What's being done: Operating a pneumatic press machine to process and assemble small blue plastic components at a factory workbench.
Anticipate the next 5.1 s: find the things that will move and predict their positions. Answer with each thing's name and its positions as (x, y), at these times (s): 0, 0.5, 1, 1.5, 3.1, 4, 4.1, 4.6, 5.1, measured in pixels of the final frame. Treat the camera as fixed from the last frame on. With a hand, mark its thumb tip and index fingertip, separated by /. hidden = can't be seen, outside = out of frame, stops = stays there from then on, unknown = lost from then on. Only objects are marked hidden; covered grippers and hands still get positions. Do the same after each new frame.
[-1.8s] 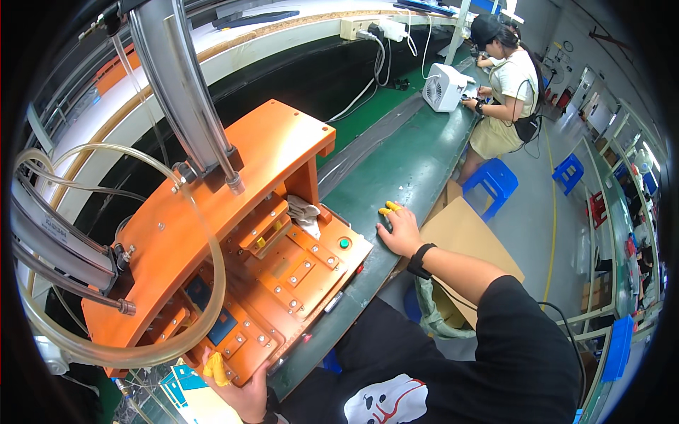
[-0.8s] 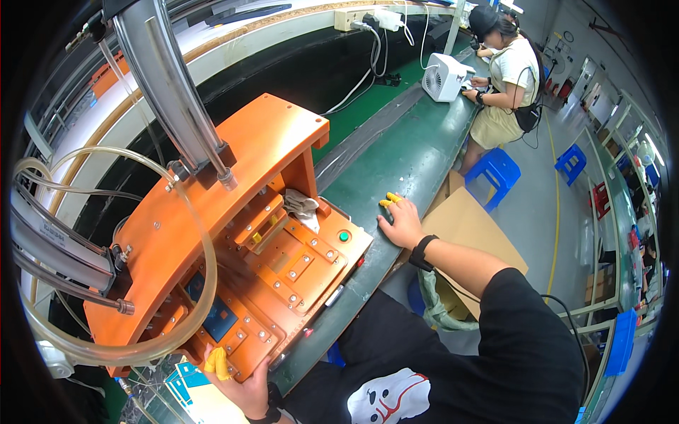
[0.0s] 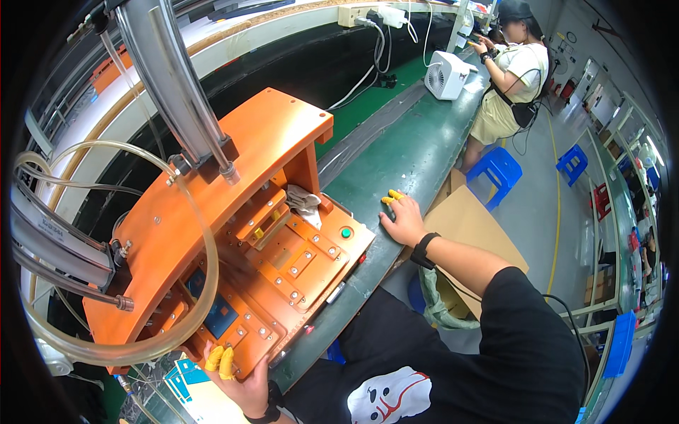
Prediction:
left hand: (262, 360)/(222, 349) (259, 360)/(226, 349) (260, 360)/(227, 347) (263, 359)/(226, 346) (235, 359)/(220, 345) (285, 366)/(286, 362) (274, 357)/(279, 366) (276, 355)/(276, 364) (212, 389)/(201, 372)
right hand: (383, 215)/(388, 201) (383, 215)/(387, 201) (383, 215)/(387, 201) (384, 215)/(387, 200) (385, 214)/(389, 200) (387, 214)/(390, 199) (387, 214)/(390, 199) (381, 212)/(384, 197) (340, 145)/(333, 132)

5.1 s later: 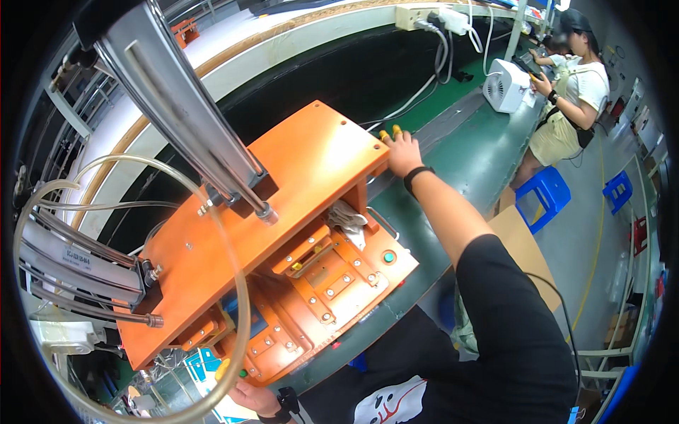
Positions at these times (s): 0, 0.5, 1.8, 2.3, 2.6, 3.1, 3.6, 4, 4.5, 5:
pale yellow backing sheet: hidden hidden (226, 396) outside outside (277, 422) (337, 385) (474, 335) hidden hidden
blue adhesive film: hidden hidden (221, 387) (230, 398) (236, 405) (245, 416) (276, 414) (316, 420) (320, 401) (333, 417)
left hand: (230, 383)/(223, 366) (243, 382)/(241, 372) (236, 421)/(230, 419) outside outside outside outside/(243, 418) (297, 421)/(293, 411) (296, 408)/(292, 402) (321, 418)/(318, 410)
right hand: (393, 152)/(387, 138) (382, 146)/(377, 139) (275, 375)/(256, 360) (278, 390)/(246, 363) (268, 410)/(250, 389) (281, 414)/(278, 409) (366, 376)/(363, 373) (471, 339)/(468, 345) (473, 324)/(469, 326) (291, 380)/(276, 368)

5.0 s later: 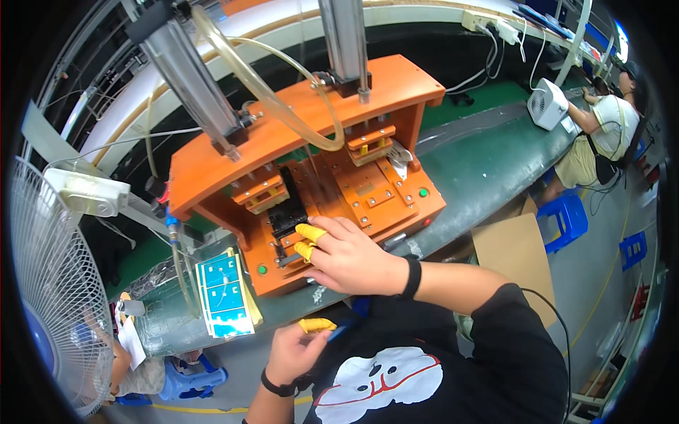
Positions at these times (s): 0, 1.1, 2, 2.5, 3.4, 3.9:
black plastic frame: (289, 220) (453, 143) hidden hidden hidden hidden
blue adhesive film: (337, 331) (285, 214) (286, 214) (286, 214) hidden hidden
black plastic frame: hidden hidden hidden (480, 223) (280, 228) (289, 231)
left hand: (324, 332)/(323, 324) (245, 212)/(237, 202) (252, 250)/(249, 239) (251, 328)/(238, 320) (259, 322)/(248, 315) (233, 312)/(233, 313)
right hand: (316, 273)/(307, 253) (477, 158)/(472, 159) (439, 116)/(440, 113) (535, 201)/(524, 190) (297, 272)/(288, 231) (274, 337)/(259, 320)

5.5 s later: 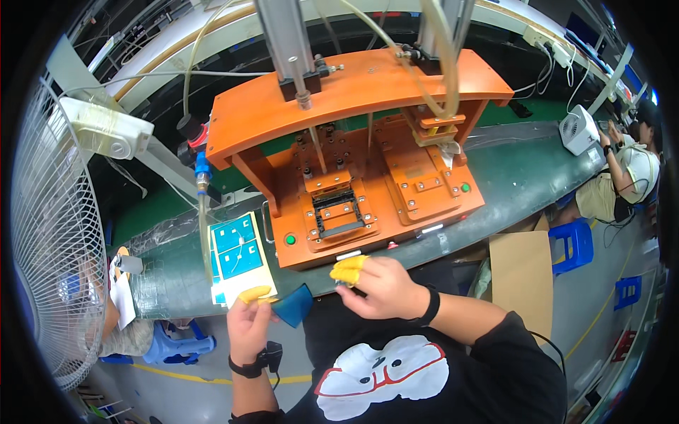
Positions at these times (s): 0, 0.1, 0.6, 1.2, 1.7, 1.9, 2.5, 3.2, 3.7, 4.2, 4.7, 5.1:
blue adhesive film: hidden hidden hidden hidden (506, 170) (491, 147) hidden hidden hidden hidden hidden hidden
black plastic frame: (334, 201) (334, 201) (334, 201) (449, 223) (515, 178) (501, 153) (478, 101) hidden hidden hidden hidden hidden
blue adhesive film: (293, 305) (315, 300) (346, 288) (320, 226) (327, 186) (330, 186) (331, 186) (331, 186) hidden hidden hidden hidden
black plastic frame: hidden hidden hidden hidden hidden hidden (419, 118) (527, 190) (338, 207) (326, 196) (330, 201) (330, 201)
left hand: (265, 303)/(265, 287) (286, 294)/(286, 277) (321, 285)/(323, 274) (286, 203)/(288, 192) (257, 157)/(275, 149) (269, 178)/(286, 170) (268, 217)/(261, 207) (254, 281)/(244, 272) (268, 268)/(253, 254) (269, 267)/(253, 257) (250, 259)/(237, 256) (231, 255)/(218, 247)
right hand: (339, 288)/(335, 273) (362, 270)/(360, 257) (345, 246)/(341, 221) (493, 212)/(488, 202) (540, 211)/(535, 208) (528, 180)/(523, 179) (494, 116)/(495, 112) (586, 191)/(575, 189) (361, 257)/(350, 247) (347, 232)/(338, 210) (294, 295)/(281, 262) (272, 310)/(267, 290)

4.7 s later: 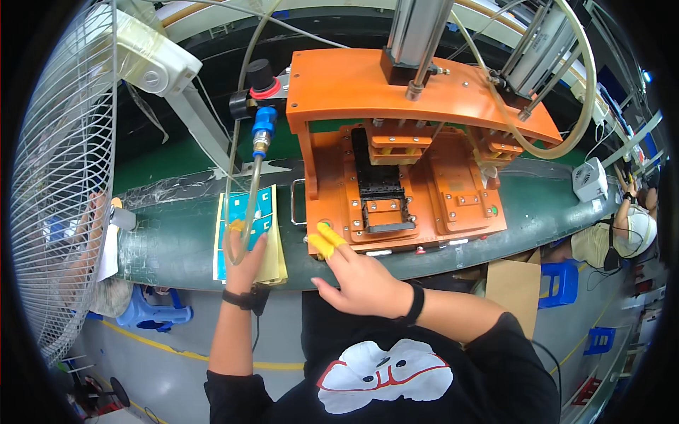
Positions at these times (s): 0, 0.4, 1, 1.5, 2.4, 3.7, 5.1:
black plastic frame: (380, 189) (380, 189) (380, 189) (385, 188) (507, 170) hidden hidden
blue adhesive film: (248, 233) (245, 228) (201, 283) (256, 242) (352, 176) (380, 178) (390, 178)
left hand: (261, 237)/(248, 232) (241, 229)/(229, 218) (204, 306)/(197, 287) (356, 333)/(363, 305) (328, 146)/(324, 138) (365, 186)/(358, 159) (371, 249)/(350, 198)
right hand: (320, 286)/(314, 248) (278, 295)/(277, 274) (347, 301)/(339, 284) (399, 234)/(403, 229) (525, 195)/(518, 193) (492, 226)/(502, 219) (494, 226)/(507, 219)

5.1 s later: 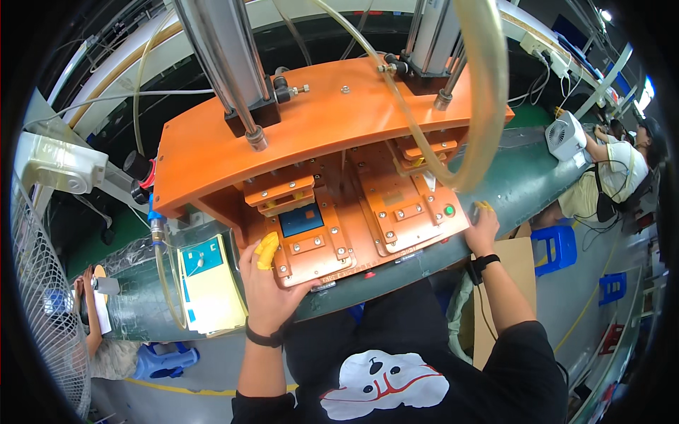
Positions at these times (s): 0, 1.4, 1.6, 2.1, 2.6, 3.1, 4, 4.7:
left hand: (316, 283)/(277, 240) (312, 280)/(279, 241) (312, 281)/(279, 240) (313, 279)/(280, 240) (307, 269)/(276, 233) (305, 272)/(273, 237) (308, 278)/(277, 238) (315, 279)/(280, 242)

